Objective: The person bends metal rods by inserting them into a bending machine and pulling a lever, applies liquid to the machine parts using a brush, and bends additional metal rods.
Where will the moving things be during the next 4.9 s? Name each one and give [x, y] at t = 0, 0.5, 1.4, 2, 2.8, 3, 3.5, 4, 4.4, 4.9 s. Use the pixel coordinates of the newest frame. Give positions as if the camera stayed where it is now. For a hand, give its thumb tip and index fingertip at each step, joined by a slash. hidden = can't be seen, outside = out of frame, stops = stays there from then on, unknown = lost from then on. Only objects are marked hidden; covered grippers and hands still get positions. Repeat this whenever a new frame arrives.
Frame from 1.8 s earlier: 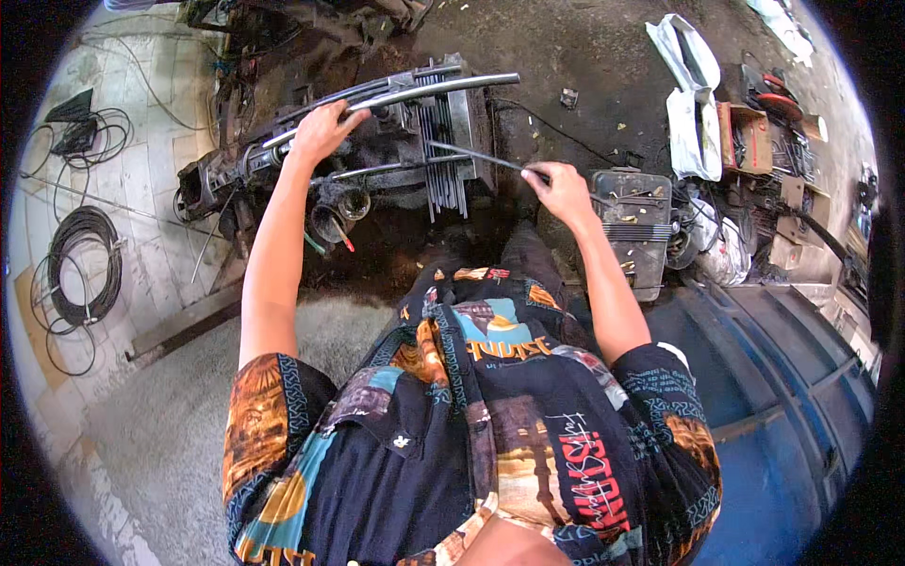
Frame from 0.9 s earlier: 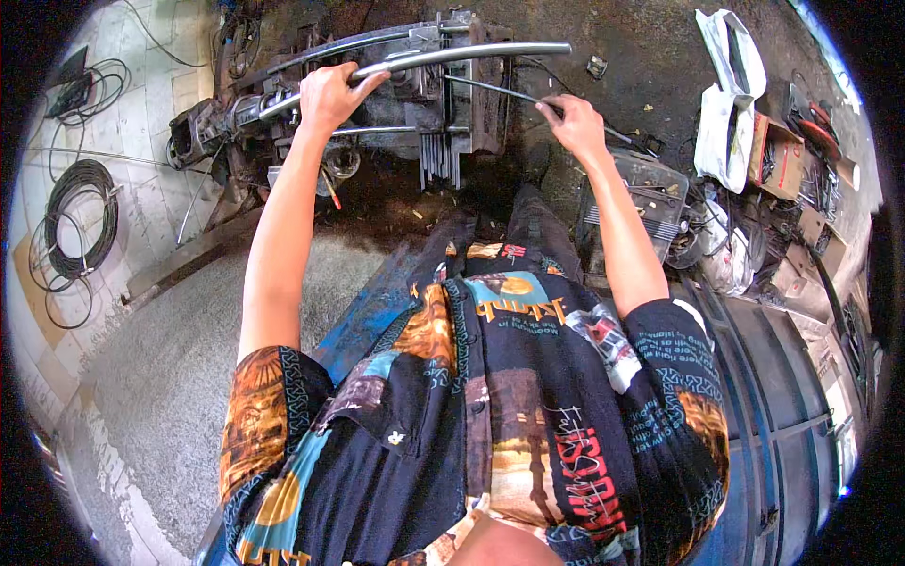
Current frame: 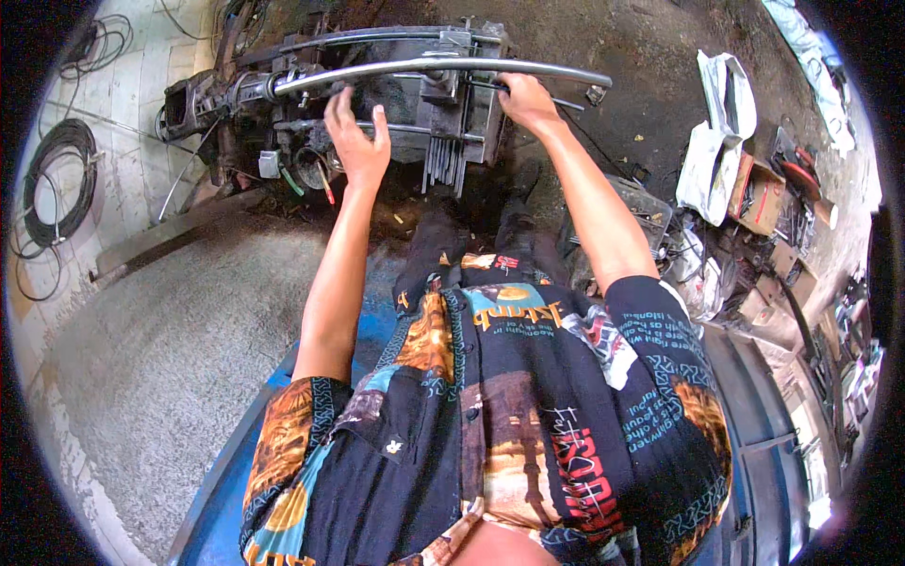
long steel pipe: [441, 64] [441, 64] [441, 64] [441, 64] [509, 64] [528, 53] outside [631, 83] [599, 81] [557, 74]
thin metal rod: [516, 91] [509, 89] [507, 95] [508, 93] [595, 104] stops
left hand: [380, 106]/[353, 87] [462, 88]/[465, 92] [448, 78]/[451, 84] [448, 77]/[452, 81] [433, 99]/[428, 92] [416, 97]/[414, 89] [379, 110]/[383, 101] [436, 95]/[443, 90] outside/[501, 6] outside
right hand: [499, 91]/[495, 80] [517, 97]/[516, 74] [517, 100]/[522, 87] [517, 99]/[520, 87] [578, 66]/[589, 43] [587, 111]/[603, 93] [528, 14]/[535, 1] [633, 96]/[637, 94] [598, 136]/[599, 148] [540, 171]/[551, 189]

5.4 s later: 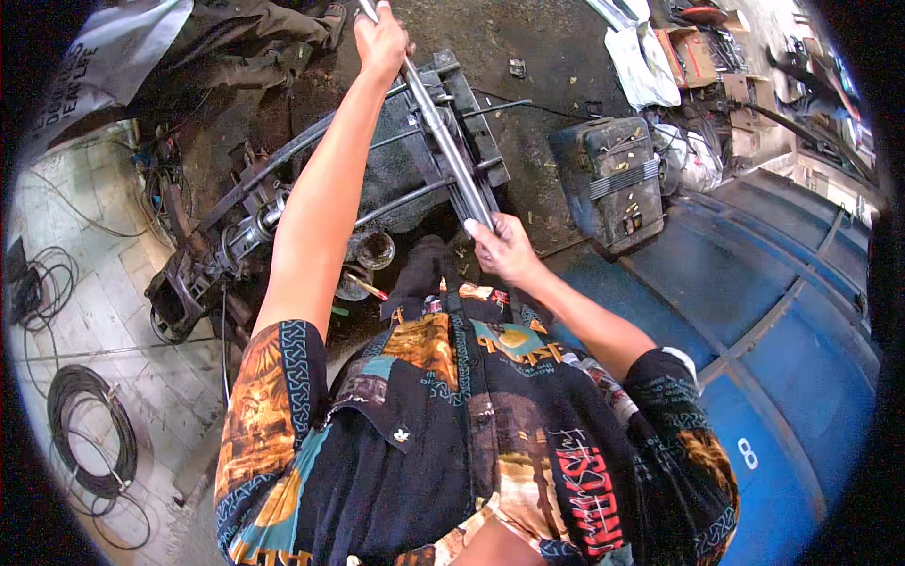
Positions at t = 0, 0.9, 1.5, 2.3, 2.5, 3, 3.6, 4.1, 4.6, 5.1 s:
long steel pipe: [431, 116] [453, 88] [479, 69] [465, 109] stops
red-tipped brush: [368, 287] [368, 287] [368, 287] [368, 287] [368, 287] [379, 259] [381, 163] [385, 174] [387, 159] [382, 162]
green switch lever: [290, 321] [290, 321] [290, 321] [290, 321] [304, 312] [335, 292] hidden hidden hidden hidden
left hand: outside/[391, 15] outside/[415, 2] [360, 172]/[354, 161] [359, 229]/[351, 221] [354, 236]/[346, 228] [353, 261]/[343, 249] [348, 238]/[336, 226] [350, 246]/[337, 235] [350, 256]/[337, 247] [348, 260]/[335, 251]
right hand: [474, 220]/[489, 237] [474, 182]/[486, 195] [504, 136]/[520, 132] [456, 174]/[455, 148] [420, 219]/[422, 209] [397, 245]/[407, 243] [412, 153]/[415, 137] [403, 164]/[404, 140] [405, 163]/[407, 141] [402, 166]/[401, 149]

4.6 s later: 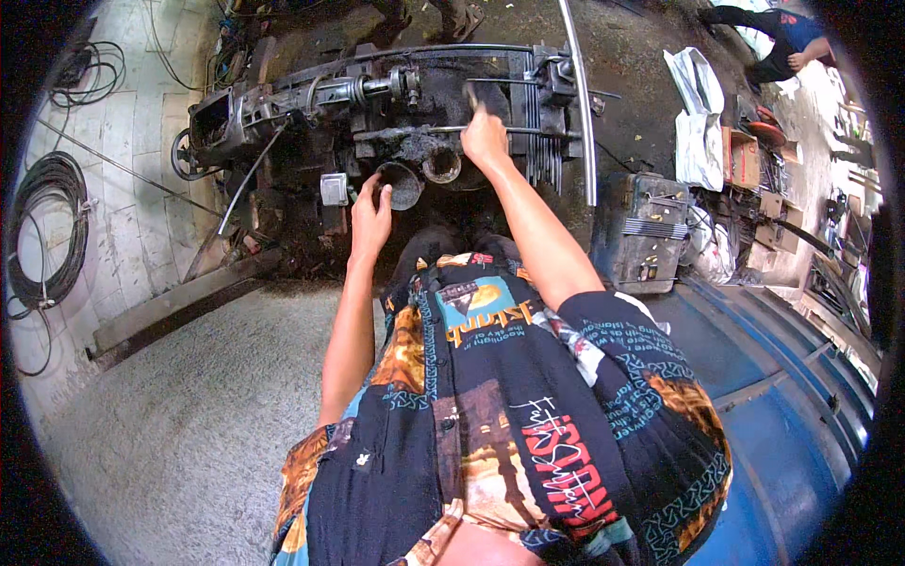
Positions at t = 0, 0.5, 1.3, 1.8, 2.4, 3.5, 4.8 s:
red-tipped brush: [475, 103] [468, 105] [409, 192] [425, 198] [598, 189] stops
slim steel lever bar: [249, 177] [249, 177] [249, 177] [249, 177] [249, 177] [304, 156] [433, 117]
dark rag: hidden hidden hidden hidden [270, 177] [270, 177] [336, 128]
black handwheel: [190, 154] [190, 154] [190, 154] [190, 154] [190, 154] [190, 154] [350, 118]
left hand: [387, 187]/[376, 175] [384, 190]/[373, 178] [379, 211]/[360, 197] [366, 229]/[346, 217] [350, 195]/[334, 179] [345, 186]/[332, 173] [345, 136]/[314, 136]
right hand: [474, 126]/[482, 108] [471, 126]/[474, 113] [416, 202]/[416, 204] [440, 204]/[458, 205] [401, 159]/[390, 169] [373, 151]/[370, 151] [465, 150]/[468, 144]

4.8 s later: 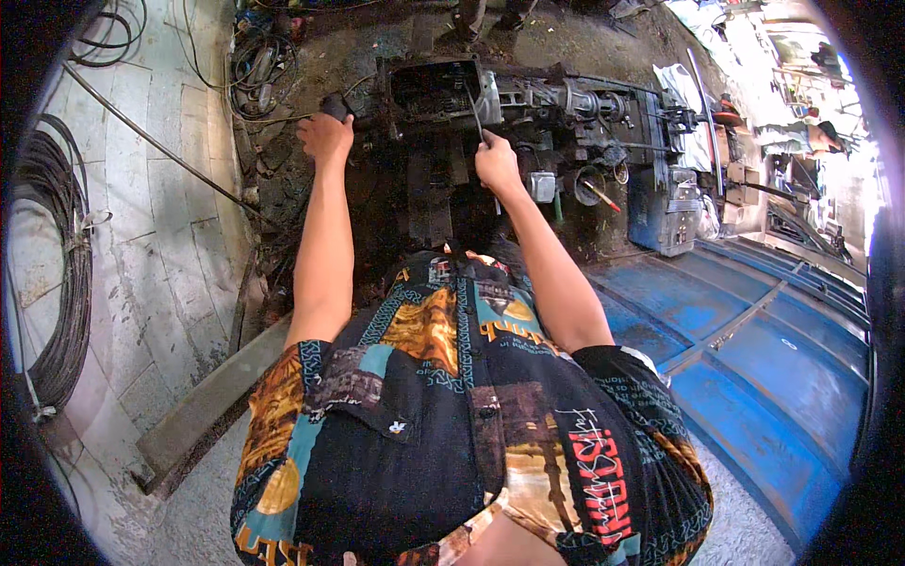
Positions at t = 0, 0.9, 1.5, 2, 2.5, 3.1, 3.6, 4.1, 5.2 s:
slim steel lever bar: [484, 141] [490, 163] [485, 147] [489, 139] [503, 136] [574, 198] [595, 183] stops
dark rag: [335, 108] [342, 98] [342, 95] [341, 92] [341, 101] [379, 121] [418, 168] [412, 173] [402, 150]
black handwheel: [362, 108] [371, 99] [372, 97] [365, 99] [364, 103] [345, 123] stops
left hand: [345, 117]/[309, 116] [351, 108]/[331, 118] [350, 104]/[334, 115] [349, 94]/[337, 107] [352, 115]/[324, 118] [401, 134]/[361, 129] [432, 176]/[398, 167] [424, 181]/[394, 168] [413, 159]/[390, 140]
right hand: [481, 143]/[482, 135] [476, 150]/[467, 142] [468, 140]/[466, 135] [481, 146]/[473, 133] [482, 128]/[476, 116] [549, 182]/[548, 167] [538, 159]/[533, 152] [544, 129]/[531, 133] [464, 202]/[466, 187]

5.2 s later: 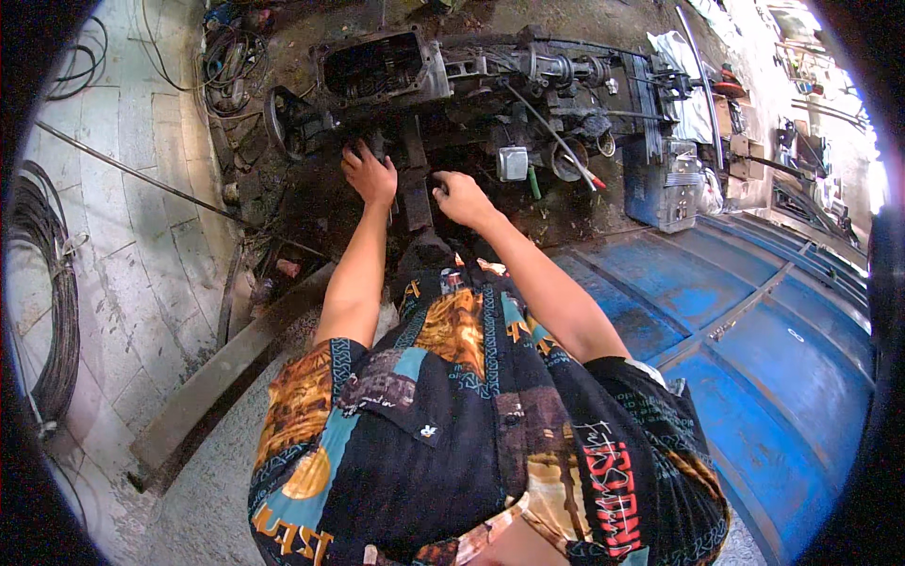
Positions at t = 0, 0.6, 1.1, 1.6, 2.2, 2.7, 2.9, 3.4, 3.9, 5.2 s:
long steel pipe: [708, 92] [708, 92] [708, 92] [708, 92] [708, 92] [708, 92] [699, 76] [668, 85] [669, 91] [679, 91]
thin metal rod: [661, 77] [661, 77] [661, 77] [661, 77] [661, 77] [661, 77] [661, 77] [661, 77] [637, 76] [641, 75]
dark rag: [371, 147] [398, 146] hidden hidden hidden hidden hidden hidden hidden hidden
green switch lever: [534, 184] [534, 184] [534, 184] [505, 179] [481, 175] [506, 181] [520, 184] stops
sliding vise carriage: [673, 89] [673, 89] [673, 89] [673, 89] [673, 89] [673, 89] [673, 89] [639, 76] [634, 81] [639, 86]
left hand: [384, 155]/[358, 139] [423, 158]/[404, 132] [501, 151]/[490, 124] [503, 160]/[487, 154] [474, 175]/[470, 182] [504, 153]/[475, 153] [500, 102]/[474, 93] [486, 54]/[465, 47] [487, 37]/[478, 33] [505, 45]/[494, 33]
right hand: [435, 190]/[437, 175] [457, 180]/[462, 157] [562, 132]/[567, 114] [648, 81]/[654, 67] [601, 121]/[603, 100] [629, 106]/[629, 91] [675, 82]/[675, 72] [650, 58]/[637, 51] [639, 63]/[624, 57] [644, 78]/[627, 69]

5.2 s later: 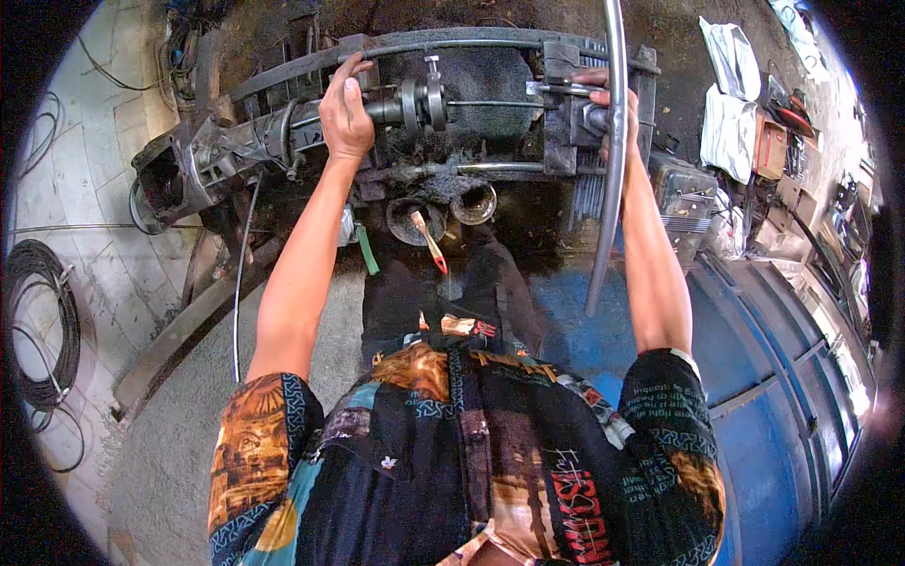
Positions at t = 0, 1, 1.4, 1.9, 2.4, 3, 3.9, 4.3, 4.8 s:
long steel pipe: [618, 134] [609, 114] [599, 125] [586, 128] [608, 251] stops
red-tipped brush: [430, 243] [430, 243] [430, 243] [430, 243] [430, 243] [437, 195] [477, 107] [479, 97] [487, 195]
green switch lever: [366, 250] [366, 250] [361, 243] [355, 235] [350, 228] [371, 221] stops
sliding vise carriage: [580, 110] [574, 97] [562, 98] [557, 96] [573, 110] stops
left hand: [351, 77]/[359, 54] [379, 96]/[353, 95] [368, 90]/[356, 97] [357, 107]/[339, 103] [381, 212]/[360, 196] [401, 218]/[389, 203] stops
right hand: [596, 98]/[577, 80] [586, 53]/[614, 35] [574, 57]/[606, 40] [559, 44]/[589, 25] [475, 161]/[491, 121] [441, 220]/[450, 195] [481, 121]/[486, 107] [483, 116]/[490, 96] [502, 193]/[490, 183]

